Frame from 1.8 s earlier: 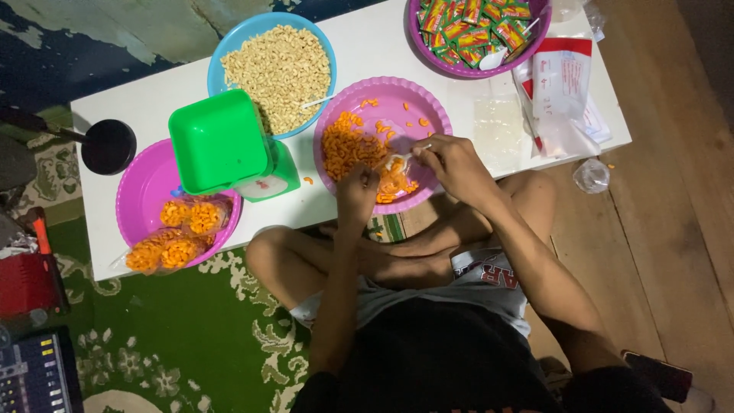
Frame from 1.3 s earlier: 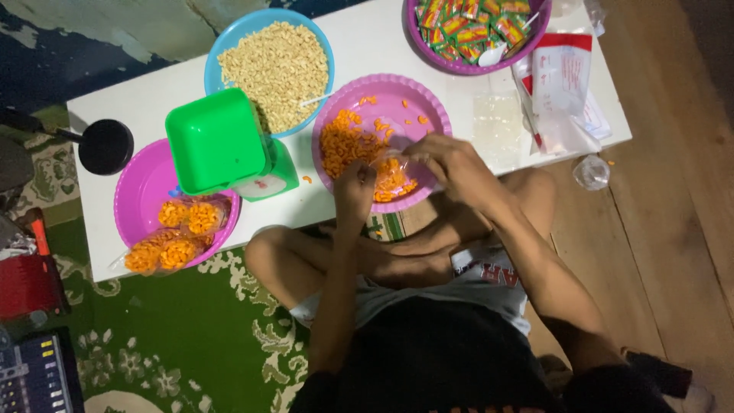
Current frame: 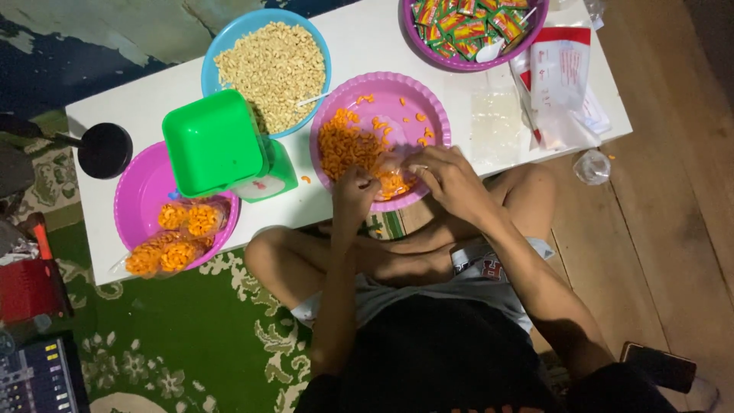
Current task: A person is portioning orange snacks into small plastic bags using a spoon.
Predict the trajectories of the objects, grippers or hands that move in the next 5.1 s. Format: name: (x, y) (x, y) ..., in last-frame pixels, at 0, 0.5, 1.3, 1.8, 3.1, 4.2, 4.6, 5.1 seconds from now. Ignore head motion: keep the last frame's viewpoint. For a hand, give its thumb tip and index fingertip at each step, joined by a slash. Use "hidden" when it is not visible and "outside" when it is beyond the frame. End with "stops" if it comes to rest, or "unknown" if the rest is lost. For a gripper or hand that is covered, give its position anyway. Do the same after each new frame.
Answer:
white plastic spoon: (406, 168) (407, 170) (402, 172) (396, 176) (383, 129) (397, 128) (431, 124) (405, 145)
small clear plastic bag of orange snacks: (388, 178) (386, 178) (385, 179) (384, 180) (346, 172) (352, 169) (379, 167) (385, 168)
left hand: (375, 181)/(368, 181) (376, 184)/(369, 181) (373, 182)/(367, 182) (369, 181)/(365, 194) (321, 179)/(326, 191) (326, 178)/(329, 192) (360, 165)/(360, 176) (365, 165)/(364, 180)
right hand: (410, 168)/(404, 168) (412, 171)/(406, 173) (405, 175)/(400, 179) (402, 172)/(400, 178) (400, 117)/(392, 122) (412, 115)/(403, 121) (453, 107)/(442, 114) (418, 139)/(409, 143)

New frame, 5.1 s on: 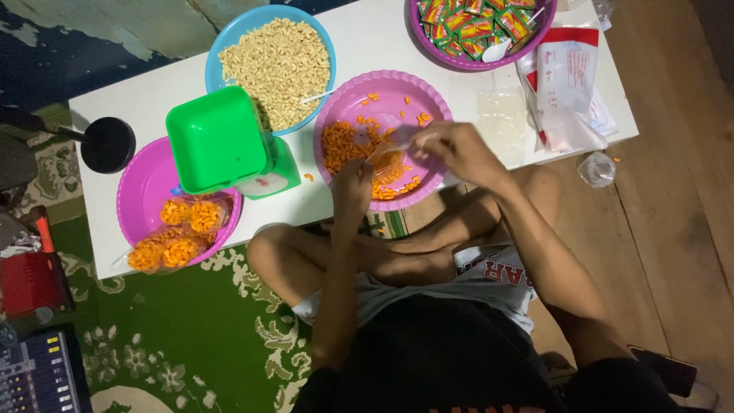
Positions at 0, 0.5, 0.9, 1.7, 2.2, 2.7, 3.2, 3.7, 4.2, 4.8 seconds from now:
white plastic spoon: (407, 145) (411, 157) (407, 157) (413, 159) (412, 168) (406, 174) (404, 173) (426, 101) (409, 127) (391, 111)
small clear plastic bag of orange snacks: (387, 168) (388, 174) (391, 173) (391, 176) (394, 178) (392, 180) (390, 178) (372, 168) (357, 167) (347, 168)
left hand: (366, 165)/(365, 180) (371, 166)/(371, 176) (373, 167)/(373, 178) (372, 169)/(373, 181) (374, 168)/(376, 177) (374, 173)/(370, 191) (375, 174)/(370, 193) (351, 174)/(348, 175) (332, 173)/(336, 180) (323, 175)/(324, 190)
right hand: (420, 139)/(411, 143) (421, 152)/(411, 156) (420, 155)/(411, 159) (421, 159)/(418, 163) (419, 163)/(415, 168) (413, 170)/(406, 174) (413, 167)/(410, 176) (434, 104)/(425, 102) (416, 122)/(414, 135) (399, 101)/(393, 103)

